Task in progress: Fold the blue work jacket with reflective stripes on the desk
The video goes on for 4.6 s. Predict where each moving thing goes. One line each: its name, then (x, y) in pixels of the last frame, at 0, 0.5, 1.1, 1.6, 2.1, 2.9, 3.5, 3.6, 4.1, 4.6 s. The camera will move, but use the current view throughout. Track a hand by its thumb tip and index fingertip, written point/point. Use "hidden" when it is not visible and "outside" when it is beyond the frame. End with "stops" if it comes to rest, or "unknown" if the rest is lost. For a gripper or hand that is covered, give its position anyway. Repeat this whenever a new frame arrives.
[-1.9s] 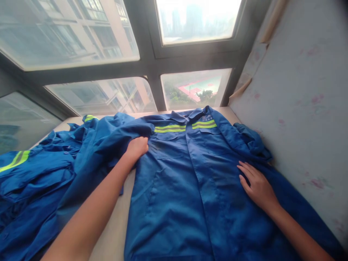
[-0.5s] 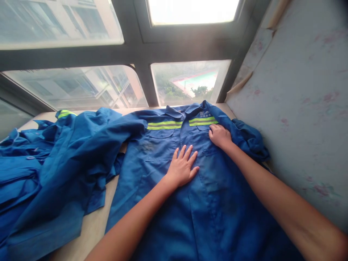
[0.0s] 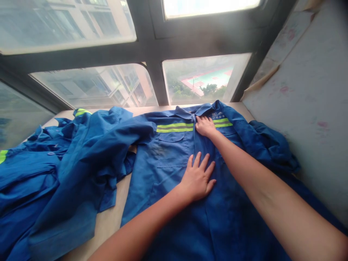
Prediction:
blue work jacket with reflective stripes: (202, 170) (199, 168) (198, 165) (196, 163) (196, 163) (199, 167) (211, 199) (209, 194) (203, 189) (206, 195)
left hand: (218, 182)/(217, 164) (167, 118)/(168, 116) (170, 108)/(169, 108) (179, 125)/(177, 118) (180, 126)/(178, 118) (216, 164)/(216, 155) (228, 179)/(227, 170) (230, 175)/(231, 174) (260, 231)/(247, 209) (261, 229)/(252, 222)
right hand: (197, 124)/(196, 118) (197, 123)/(196, 117) (196, 123)/(196, 117) (218, 116)/(220, 111) (214, 113)/(214, 109) (265, 124)/(275, 116) (318, 211)/(339, 177) outside/(240, 259) outside/(266, 244) outside/(324, 239)

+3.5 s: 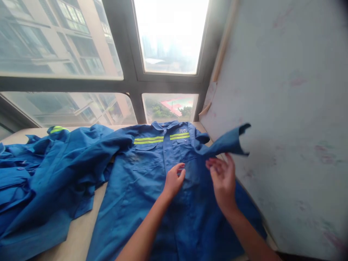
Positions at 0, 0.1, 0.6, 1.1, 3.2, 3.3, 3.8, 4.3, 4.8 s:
blue work jacket with reflective stripes: (170, 175) (171, 177) (170, 179) (171, 180) (170, 176) (171, 177) (171, 180) (172, 185) (171, 186)
left hand: (186, 171)/(187, 166) (187, 168)/(190, 169) (203, 199)/(198, 189) (201, 194)/(200, 195) (202, 238)/(201, 219) (211, 246)/(208, 228) (194, 222)/(189, 215) (197, 226)/(193, 214) (208, 232)/(202, 215)
right hand: (211, 167)/(219, 153) (194, 217)/(187, 211) (205, 227)/(203, 202) (230, 191)/(225, 188) unknown

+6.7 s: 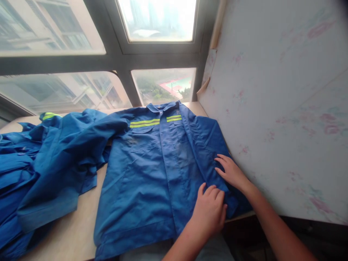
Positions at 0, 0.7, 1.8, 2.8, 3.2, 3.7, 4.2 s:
left hand: (226, 208)/(226, 194) (206, 186)/(204, 169) (201, 191)/(206, 181) (113, 169)/(106, 161) unknown
right hand: (216, 166)/(214, 159) (190, 140)/(187, 134) (204, 129)/(205, 124) (189, 141)/(189, 135) stops

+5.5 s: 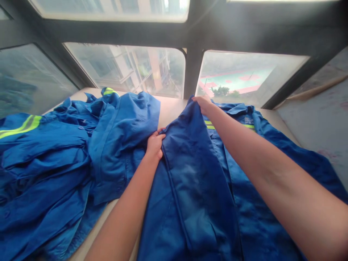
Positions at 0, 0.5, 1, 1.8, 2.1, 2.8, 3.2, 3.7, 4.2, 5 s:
blue work jacket with reflective stripes: (228, 173) (229, 177) (236, 187) (247, 213) (247, 215) (246, 212) (257, 222) (248, 209) (247, 210) (234, 189)
left hand: (167, 135)/(166, 127) (164, 139)/(162, 129) (166, 178)/(159, 165) outside outside outside outside outside outside/(186, 246) (204, 209)/(204, 186)
right hand: (192, 101)/(191, 100) (200, 101)/(200, 95) (229, 183)/(225, 165) outside outside outside outside outside outside (252, 217)/(245, 198)

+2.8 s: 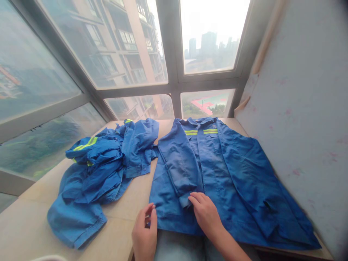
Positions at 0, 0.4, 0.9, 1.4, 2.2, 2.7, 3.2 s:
blue work jacket with reflective stripes: (202, 167) (203, 166) (203, 166) (203, 166) (202, 163) (202, 161) (201, 159)
left hand: (157, 210)/(155, 205) (152, 202)/(158, 203) (156, 213)/(151, 202) (172, 202)/(174, 187) (186, 174)/(186, 164) (182, 142)/(180, 136) (186, 126)/(186, 124)
right hand: (196, 203)/(187, 198) (160, 224)/(158, 225) (171, 228)/(166, 208) (188, 215)/(181, 198) (213, 177)/(210, 168) stops

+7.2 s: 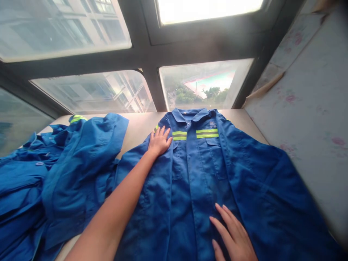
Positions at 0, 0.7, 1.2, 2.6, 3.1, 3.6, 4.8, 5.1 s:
blue work jacket with reflective stripes: (193, 180) (197, 179) (198, 176) (194, 176) (191, 175) (192, 175) (195, 208) (195, 208)
right hand: (219, 238)/(213, 221) (212, 113)/(210, 111) (214, 111)/(211, 109) (196, 127)/(194, 123) (184, 136)/(183, 128) (184, 136)/(183, 127) outside/(189, 234) (199, 256)/(191, 228)

